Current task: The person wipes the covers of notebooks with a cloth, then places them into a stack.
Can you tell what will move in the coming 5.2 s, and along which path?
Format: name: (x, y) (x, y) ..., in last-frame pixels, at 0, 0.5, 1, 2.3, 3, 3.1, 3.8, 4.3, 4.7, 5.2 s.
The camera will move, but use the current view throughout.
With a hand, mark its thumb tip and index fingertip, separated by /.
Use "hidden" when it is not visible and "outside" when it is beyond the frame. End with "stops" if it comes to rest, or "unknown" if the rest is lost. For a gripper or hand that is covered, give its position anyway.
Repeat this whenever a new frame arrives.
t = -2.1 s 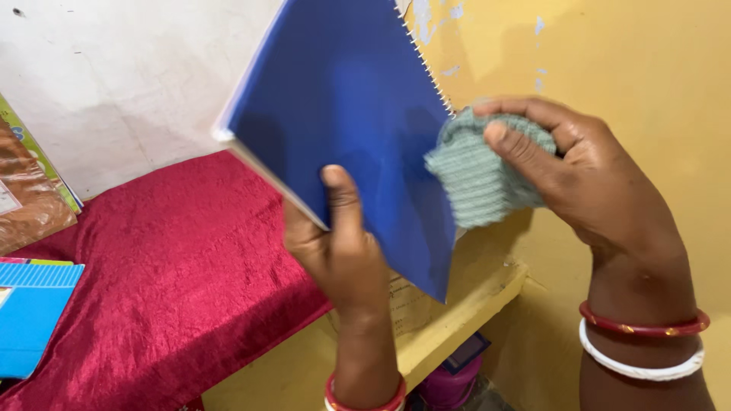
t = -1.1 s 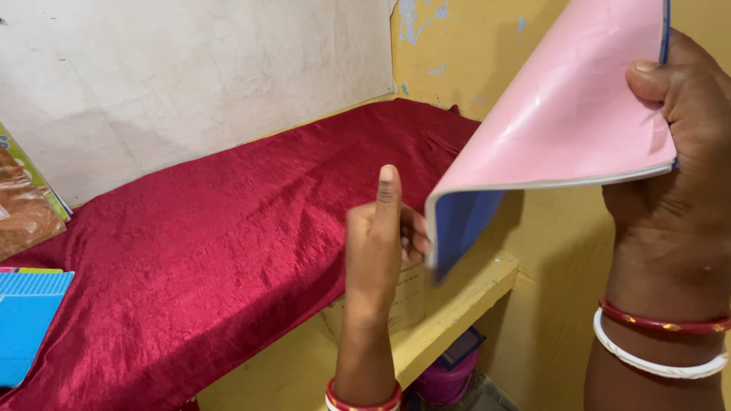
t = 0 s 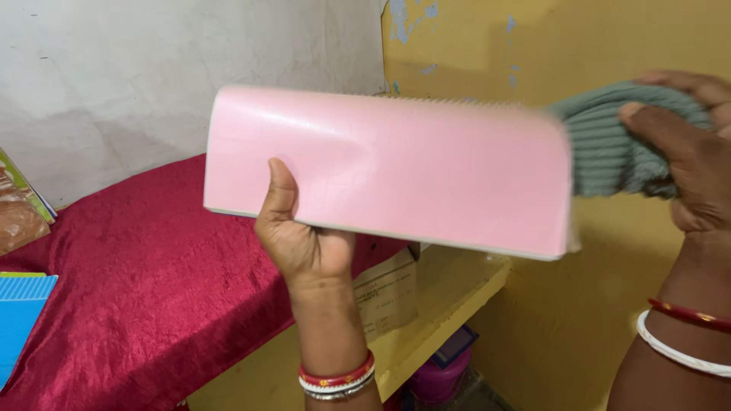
blue and pink spiral notebook: (388, 166) (425, 193) (378, 182) (343, 139) (465, 172) (448, 184) (415, 208) (382, 233) (410, 236) (395, 221)
green ribbed cloth: (617, 143) (497, 124) (475, 222) (422, 156) (573, 115) (595, 109) (489, 132) (451, 200) (441, 122) (475, 153)
left hand: (272, 165)/(292, 139) (367, 175)/(392, 152) (318, 179)/(341, 157) (341, 161)/(390, 158) (361, 178)/(379, 165) (346, 197)/(363, 172) (367, 200)/(375, 172) (341, 186)/(347, 163) (379, 193)/(385, 172) (357, 181)/(364, 159)
right hand: (623, 113)/(617, 95) (510, 129)/(502, 88) (504, 225)/(472, 204) (392, 292)/(392, 164) (594, 105)/(560, 87) (558, 110)/(537, 93) (502, 134)/(491, 102) (494, 195)/(462, 170) (509, 136)/(502, 88) (540, 164)/(522, 125)

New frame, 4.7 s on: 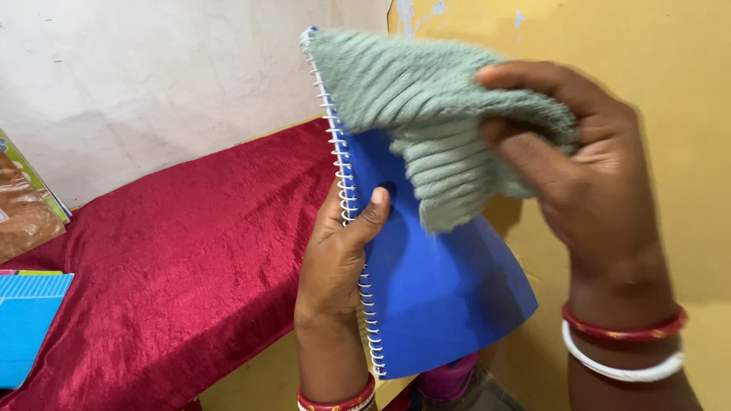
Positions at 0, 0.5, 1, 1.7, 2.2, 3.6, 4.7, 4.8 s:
blue and pink spiral notebook: (411, 234) (395, 219) (421, 222) (392, 207) (416, 95) (435, 189) (501, 69) (511, 72)
green ribbed cloth: (440, 120) (475, 151) (498, 95) (491, 163) (505, 161) (549, 87) hidden hidden
left hand: (379, 192)/(385, 171) (357, 180)/(364, 158) (386, 199)/(396, 177) (348, 178)/(351, 152) (503, 179)/(448, 112) (373, 179)/(385, 162) (490, 179)/(461, 113) (513, 228)/(488, 131)
right hand: (509, 132)/(501, 85) (540, 161)/(521, 122) (543, 102)/(546, 55) (510, 163)/(489, 138) (435, 161)/(454, 118) (569, 97)/(575, 53) (457, 139)/(463, 104) (506, 117)/(504, 105)

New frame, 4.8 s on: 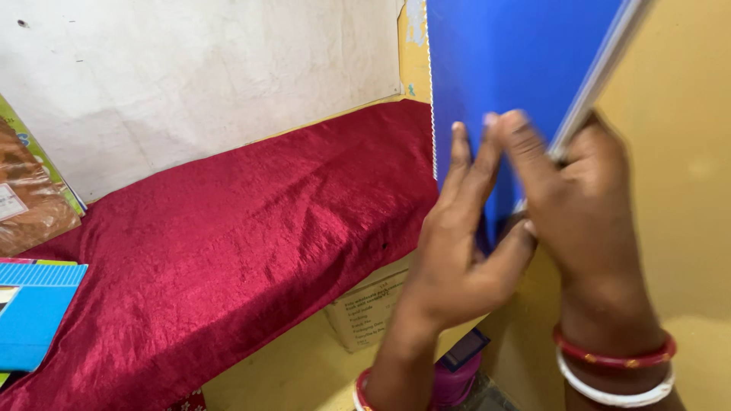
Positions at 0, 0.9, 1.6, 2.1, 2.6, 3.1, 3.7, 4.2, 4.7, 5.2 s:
blue and pink spiral notebook: (514, 80) (444, 190) (410, 209) (414, 200) (344, 175) (370, 134) (351, 190) (196, 108) outside outside
green ribbed cloth: hidden (581, 112) (542, 123) (477, 96) (458, 242) (421, 201) (468, 203) (372, 71) (244, 114) (223, 195)
left hand: (514, 233)/(490, 137) (366, 196)/(380, 176) (361, 191)/(373, 173) (363, 194)/(371, 174) (306, 181)/(313, 162) (342, 192)/(342, 169) (310, 180)/(315, 159) (86, 70)/(76, 25) outside outside
right hand: (508, 123)/(507, 112) (541, 107)/(551, 78) (557, 108)/(563, 79) (505, 83)/(507, 46) (478, 221)/(453, 204) (493, 169)/(485, 136) (496, 180)/(480, 160) (377, 43)/(369, 16) (220, 81)/(209, 65) outside

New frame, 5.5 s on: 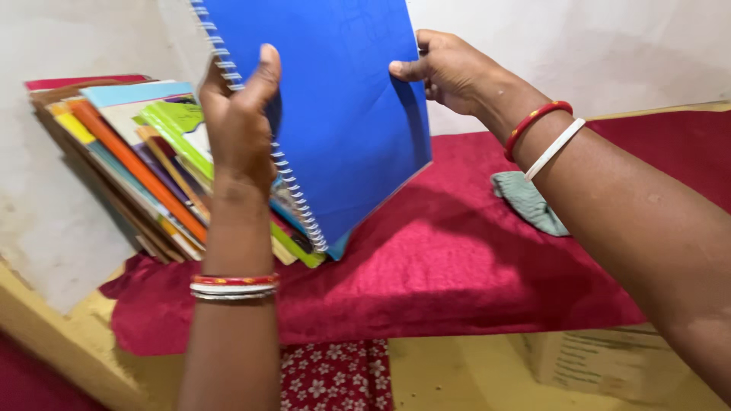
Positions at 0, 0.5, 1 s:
blue and pink spiral notebook: (331, 97) (277, 131) (270, 179)
left hand: (273, 50)/(270, 37) (217, 91)/(152, 57) (217, 144)/(144, 105)
right hand: (392, 67)/(385, 57) (322, 122)/(316, 115) (292, 127)/(291, 128)

